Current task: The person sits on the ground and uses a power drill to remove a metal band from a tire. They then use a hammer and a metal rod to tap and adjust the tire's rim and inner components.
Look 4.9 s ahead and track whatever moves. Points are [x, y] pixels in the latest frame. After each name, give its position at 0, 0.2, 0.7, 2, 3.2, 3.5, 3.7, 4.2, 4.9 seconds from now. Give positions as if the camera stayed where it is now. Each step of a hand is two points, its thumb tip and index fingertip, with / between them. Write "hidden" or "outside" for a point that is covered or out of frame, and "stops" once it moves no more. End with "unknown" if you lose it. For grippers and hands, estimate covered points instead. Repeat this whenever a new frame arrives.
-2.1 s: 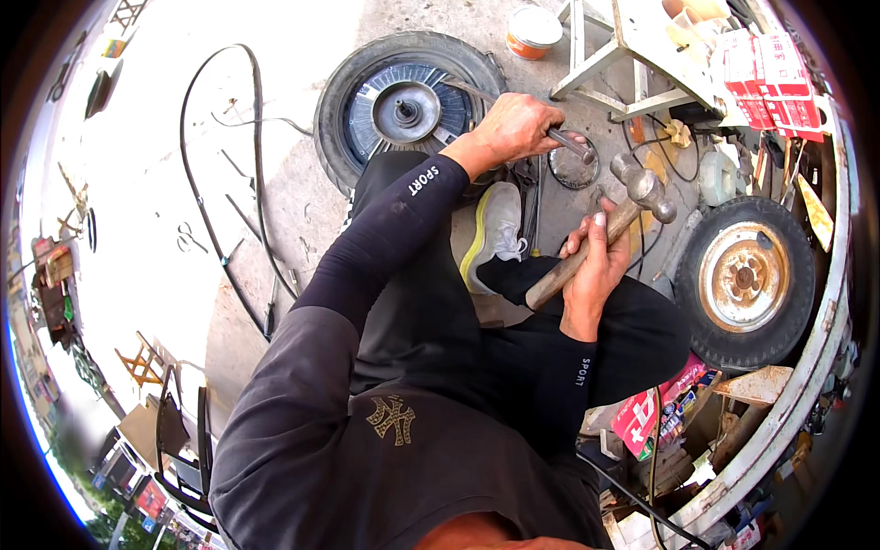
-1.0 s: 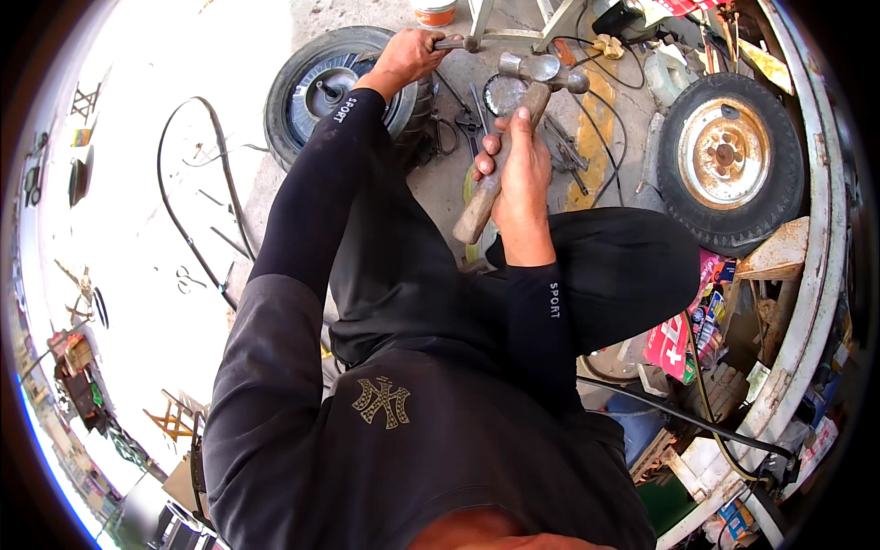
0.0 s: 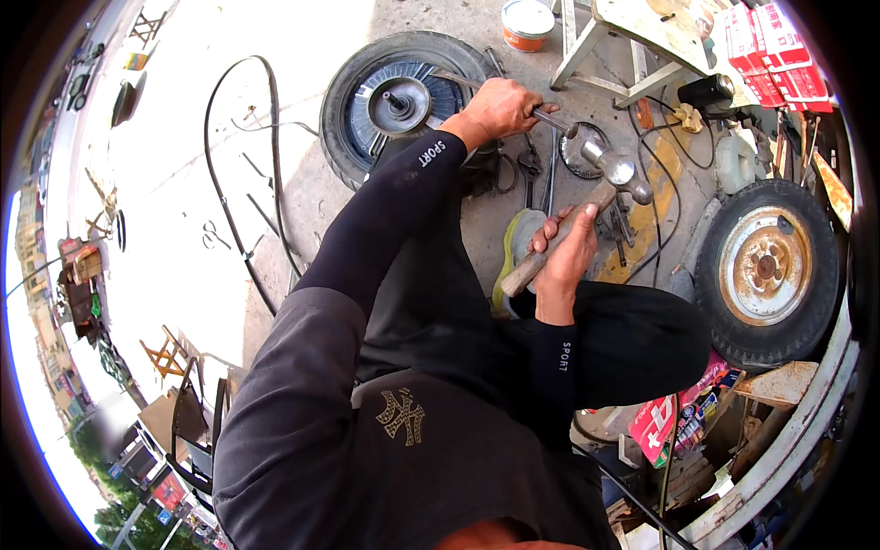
ball-peen hammer with wooden handle: [579, 219] [630, 245] [575, 212] [611, 207] [607, 187] [600, 154] [605, 143] [686, 144] [654, 150]
long metal chisel rod: [503, 100] [505, 99] [502, 90] [504, 93] [484, 59] [490, 55] [486, 53] stops
left hand: [554, 112]/[531, 110] [551, 114]/[534, 110] [548, 101]/[529, 99] [549, 103]/[532, 100] [529, 58]/[513, 63] [533, 53]/[523, 53] [531, 48]/[513, 52] [530, 47]/[510, 55] [522, 50]/[509, 52]
right hand: [608, 205]/[570, 216] [655, 238]/[618, 227] [598, 198]/[566, 212] [634, 187]/[600, 196] [624, 172]/[591, 183] [618, 136]/[584, 153] [633, 122]/[594, 135] [721, 138]/[677, 126] [685, 131]/[647, 135]

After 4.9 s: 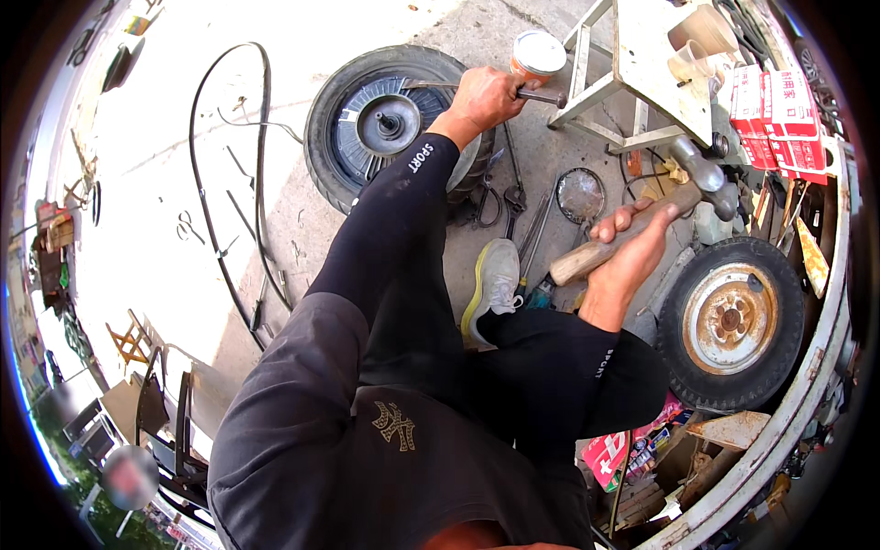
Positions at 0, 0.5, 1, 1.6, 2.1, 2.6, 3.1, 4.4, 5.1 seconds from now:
ball-peen hammer with wooden handle: [643, 221] [652, 218] [653, 206] [593, 199] [632, 197] [600, 175] [570, 171] [594, 175] [611, 171]
long metal chisel rod: [485, 89] [486, 87] [490, 89] [482, 89] [480, 79] [477, 81] [472, 78] [444, 76] [432, 78]
left hand: [529, 90]/[515, 89] [530, 99]/[523, 94] [531, 92]/[532, 85] [521, 92]/[513, 90] [520, 84]/[509, 83] [517, 84]/[509, 80] [513, 77]/[504, 74] [493, 70]/[482, 68] [484, 69]/[474, 66]
right hand: [677, 209]/[639, 205] [689, 204]/[651, 198] [686, 184]/[650, 181] [625, 169]/[588, 182] [674, 181]/[632, 176] [624, 142]/[590, 158] [591, 140]/[561, 163] [625, 141]/[589, 151] [655, 149]/[609, 151]

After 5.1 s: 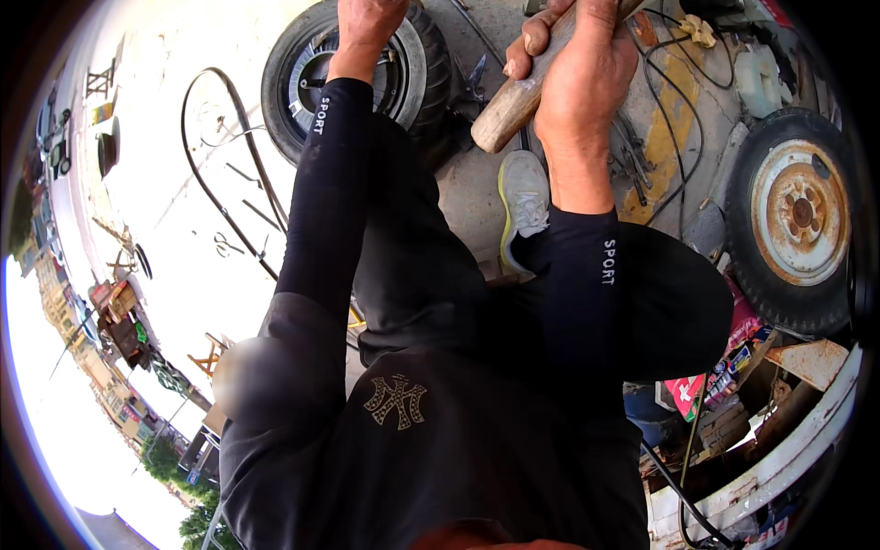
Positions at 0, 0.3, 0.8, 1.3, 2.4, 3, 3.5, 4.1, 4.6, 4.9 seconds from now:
ball-peen hammer with wooden handle: [564, 34] [550, 46] [578, 28] [597, 93] [562, 172] [518, 214] [535, 210] [553, 279] [534, 210] [514, 211]
long metal chisel rod: [355, 25] [368, 7] [377, 7] [446, 20] [431, 93] [420, 97] stops
left hand: outside outside outside [501, 14]/[479, 19] [489, 105]/[458, 103] [471, 114]/[445, 112] [468, 101]/[441, 102] [475, 109]/[448, 107] [472, 111]/[454, 106] [474, 103]/[443, 107]
right hand: outside/[553, 10] [567, 3]/[521, 40] outside/[536, 24] [628, 53]/[584, 79] [580, 152]/[546, 170] [490, 221]/[506, 213] [499, 208]/[516, 230] [512, 228]/[516, 234] [500, 210]/[506, 236] [491, 203]/[497, 231]

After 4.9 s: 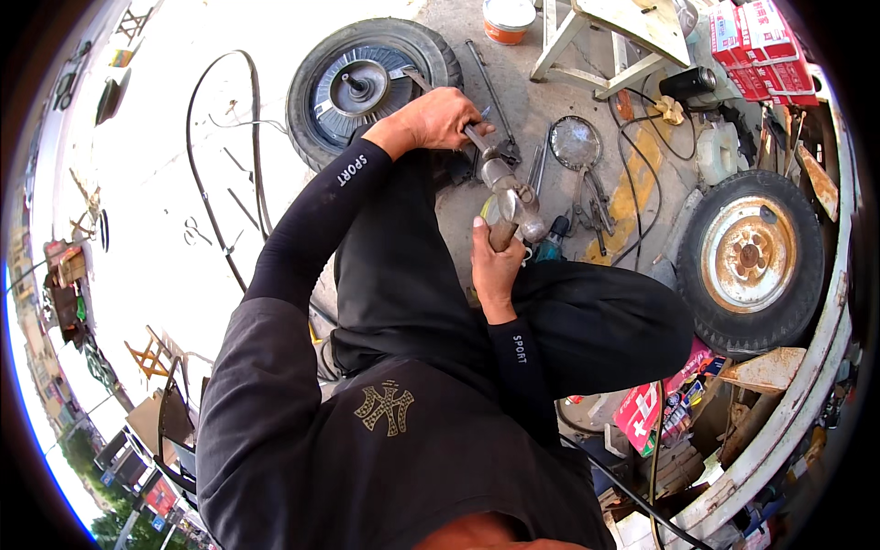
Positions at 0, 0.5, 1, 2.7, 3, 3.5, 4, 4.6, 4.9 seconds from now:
ball-peen hammer with wooden handle: [505, 227] [554, 252] [503, 218] [530, 224] [532, 219] [569, 223] [520, 213] [566, 227] [535, 219]
long metal chisel rod: [450, 111] [450, 104] [451, 106] [458, 99] [462, 98] [459, 89] [453, 95] stops
left hand: [490, 131]/[463, 130] [488, 119]/[464, 117] [489, 121]/[465, 120] [497, 119]/[482, 117] [499, 120]/[484, 118] [488, 113]/[484, 108] [491, 111]/[475, 111] [496, 109]/[471, 111] [497, 122]/[475, 117]
right hand: [486, 216]/[487, 243] [524, 215]/[515, 239] [490, 214]/[488, 236] [505, 208]/[507, 232] [504, 206]/[508, 227] [550, 188]/[541, 218] [501, 198]/[503, 219] [540, 192]/[537, 222] [508, 193]/[511, 222]

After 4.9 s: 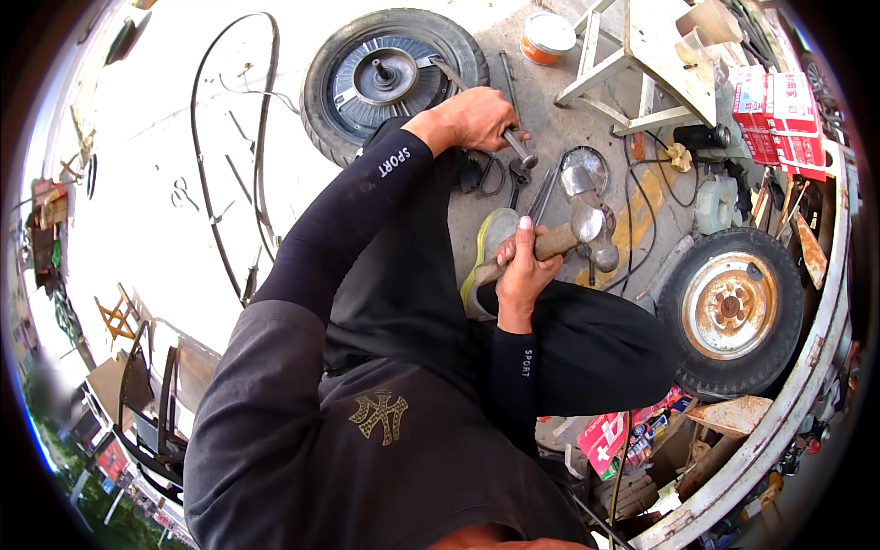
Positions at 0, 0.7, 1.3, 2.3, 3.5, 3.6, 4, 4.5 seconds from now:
ball-peen hammer with wooden handle: [547, 245] [539, 239] [543, 239] [523, 222] [526, 218] [563, 234] [577, 231] [519, 209]
long metal chisel rod: [481, 107] [482, 98] [485, 101] [487, 96] [484, 90] [483, 88] [486, 80] [481, 88]
left hand: [523, 141]/[501, 131] [513, 130]/[505, 117] [510, 133]/[510, 122] [532, 122]/[508, 115] [532, 116]/[511, 110] [527, 115]/[508, 108] [534, 102]/[507, 98] [525, 108]/[503, 103]
right hand: [525, 215]/[523, 242] [519, 213]/[513, 237] [524, 213]/[516, 237] [499, 204]/[500, 226] [511, 199]/[508, 215] [550, 206]/[542, 226] [574, 198]/[559, 218] [498, 187]/[500, 207]

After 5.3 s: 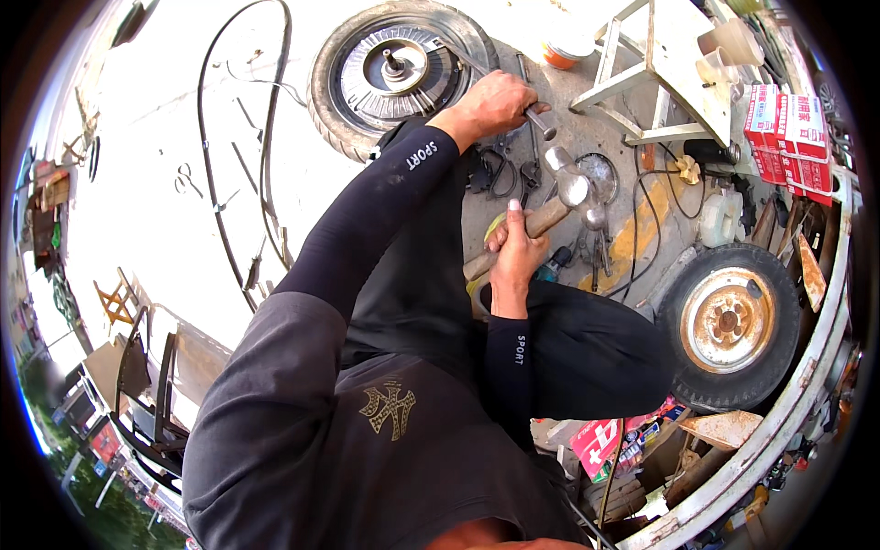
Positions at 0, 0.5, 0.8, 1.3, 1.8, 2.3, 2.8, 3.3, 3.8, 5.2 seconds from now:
ball-peen hammer with wooden handle: [536, 223] [603, 232] [592, 226] [567, 203] [544, 204] [593, 211] [541, 185] [571, 237] [540, 227] [478, 221]
long metal chisel rod: [499, 85] [501, 78] [501, 75] [501, 73] [493, 71] [496, 63] [493, 66] [500, 121] [418, 144] [417, 145]
left hand: [542, 106]/[518, 102] [551, 99]/[526, 96] [549, 92]/[527, 92] [551, 93]/[527, 92] [547, 89]/[523, 89] [543, 80]/[522, 80] [538, 84]/[518, 84] [542, 163]/[520, 151] [425, 183]/[416, 170] [426, 150]/[419, 134]
right hand: [518, 199]/[516, 221] [605, 196]/[587, 220] [587, 192]/[574, 213] [551, 174]/[545, 197] [532, 178]/[529, 201] [577, 178]/[565, 200] [524, 161]/[524, 180] [565, 209]/[553, 233] [528, 197]/[521, 225] [454, 206]/[453, 234]

